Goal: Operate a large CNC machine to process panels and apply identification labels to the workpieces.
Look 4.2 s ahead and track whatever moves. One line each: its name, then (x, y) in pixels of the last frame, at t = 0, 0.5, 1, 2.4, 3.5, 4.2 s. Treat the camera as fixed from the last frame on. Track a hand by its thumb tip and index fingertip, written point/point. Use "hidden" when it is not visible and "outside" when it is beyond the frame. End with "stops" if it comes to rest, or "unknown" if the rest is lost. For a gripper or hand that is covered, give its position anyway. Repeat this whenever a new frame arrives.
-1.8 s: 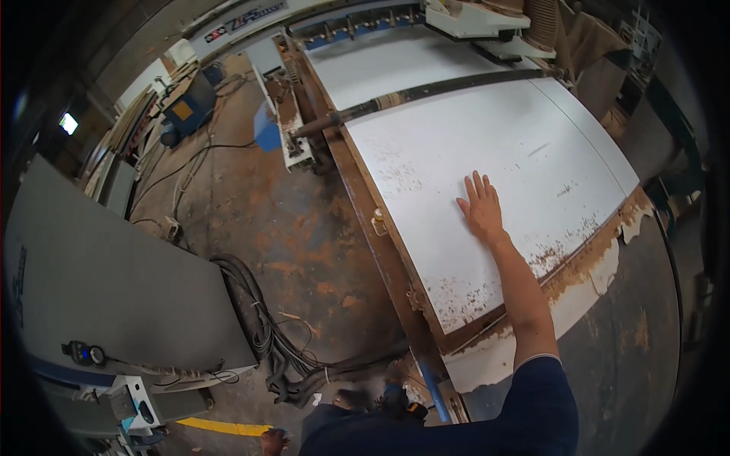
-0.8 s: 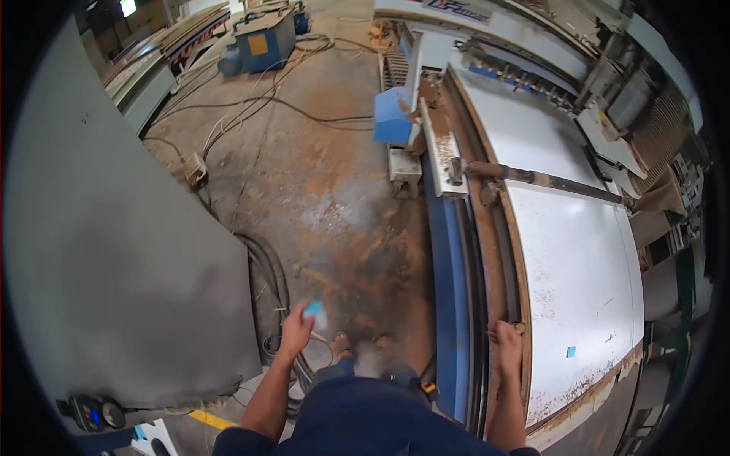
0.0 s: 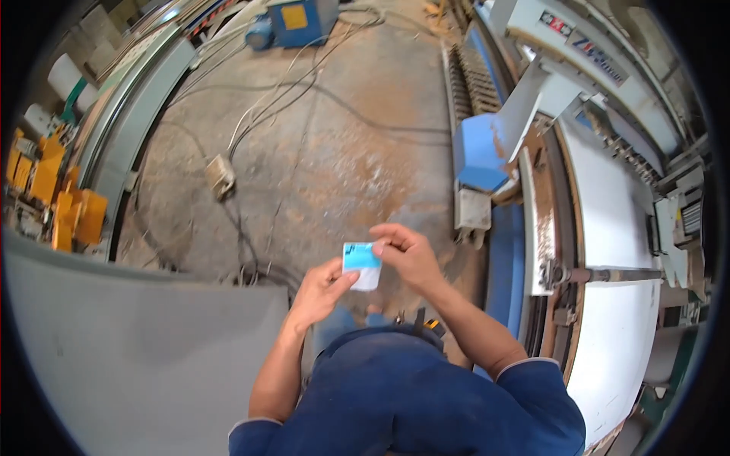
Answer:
turquoise label sticker: (362, 255) (361, 150) (349, 95) (370, 114) (408, 252) (481, 380)
white label backing paper: (364, 277) (353, 162) (340, 103) (359, 107) (406, 238) (479, 369)
left hand: (358, 276)/(360, 265) (349, 157)/(349, 163) (337, 98)/(338, 104) (369, 109)/(366, 111) (413, 247)/(412, 245) (484, 375)/(486, 377)
right hand: (376, 251)/(371, 234) (362, 144)/(364, 148) (353, 88)/(355, 96) (370, 113)/(366, 119) (396, 272)/(388, 271) (401, 401)/(393, 398)

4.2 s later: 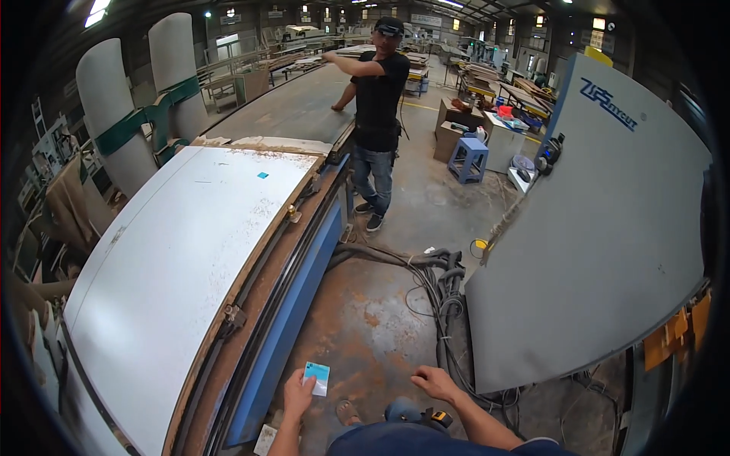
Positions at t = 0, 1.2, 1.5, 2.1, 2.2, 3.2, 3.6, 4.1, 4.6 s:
turquoise label sticker: (317, 372) (361, 246) (319, 156) (275, 190) (282, 187) (347, 265) (359, 273) (363, 262) (361, 250)
white label backing paper: (318, 386) (361, 253) (320, 164) (281, 198) (288, 195) (353, 271) (363, 277) (370, 267) (366, 255)
left hand: (314, 378)/(310, 372) (361, 249)/(355, 250) (319, 160)/(313, 163) (275, 190)/(263, 193) (283, 187)/(270, 189) (351, 261)/(347, 265) (361, 264)/(356, 268) (366, 258)/(359, 260) (365, 249)/(359, 252)
right hand: (412, 379)/(415, 377) (447, 240)/(449, 244) (430, 224)/(432, 228) (467, 158)/(469, 156) (478, 146)/(481, 141) (441, 68)/(438, 62) (435, 65)/(432, 57) (464, 77)/(465, 70) (451, 61)/(444, 54)

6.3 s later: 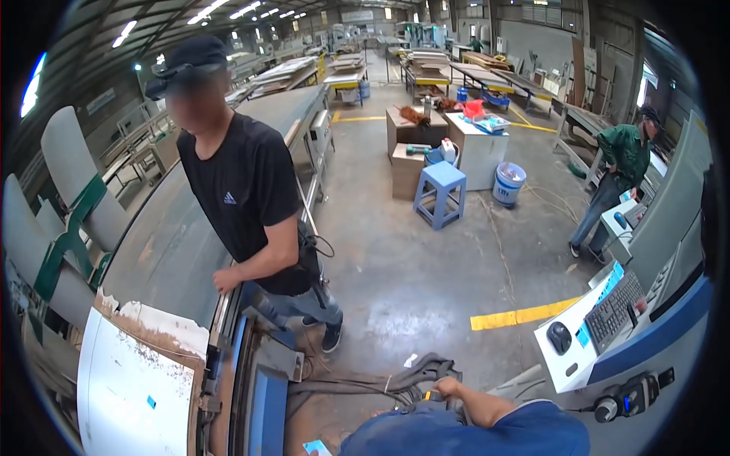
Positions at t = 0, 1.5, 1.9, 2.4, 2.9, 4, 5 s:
turquoise label sticker: (314, 447) outside outside hidden outside hidden hidden
white label backing paper: (323, 453) outside outside hidden outside hidden hidden
left hand: (316, 448)/(314, 448) outside outside unknown
right hand: (436, 397)/(435, 393) (267, 425)/(239, 414) (366, 435)/(365, 430) unknown

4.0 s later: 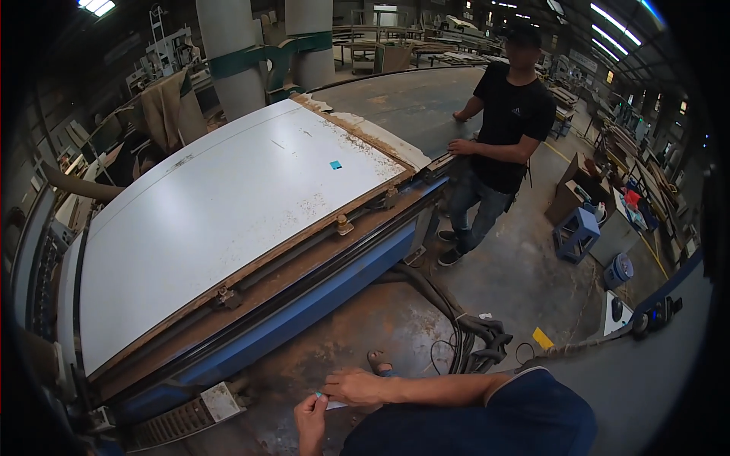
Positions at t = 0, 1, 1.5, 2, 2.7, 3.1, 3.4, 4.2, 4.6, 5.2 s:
turquoise label sticker: (321, 397) (305, 419) (301, 451) outside outside outside outside (101, 444) (70, 372) (72, 375)
white label backing paper: (334, 405) (317, 426) (315, 453) outside outside outside outside outside outside outside
left hand: (326, 395)/(328, 399) (308, 421)/(313, 421) (300, 453)/(309, 452) outside outside outside outside unknown
right hand: (332, 400)/(330, 393) (315, 421)/(305, 416) (303, 452)/(295, 451) outside outside outside outside (97, 439)/(100, 441) (71, 372)/(70, 369) (70, 371)/(66, 360)

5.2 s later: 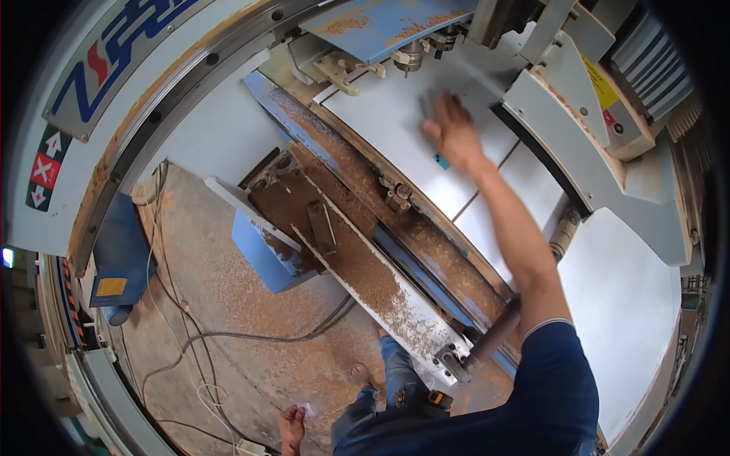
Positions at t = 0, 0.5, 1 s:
white label backing paper: (306, 410) (301, 403) outside
left hand: (303, 409)/(305, 411) (305, 405)/(296, 393) outside
right hand: (426, 122)/(437, 97) (425, 136)/(437, 116) outside

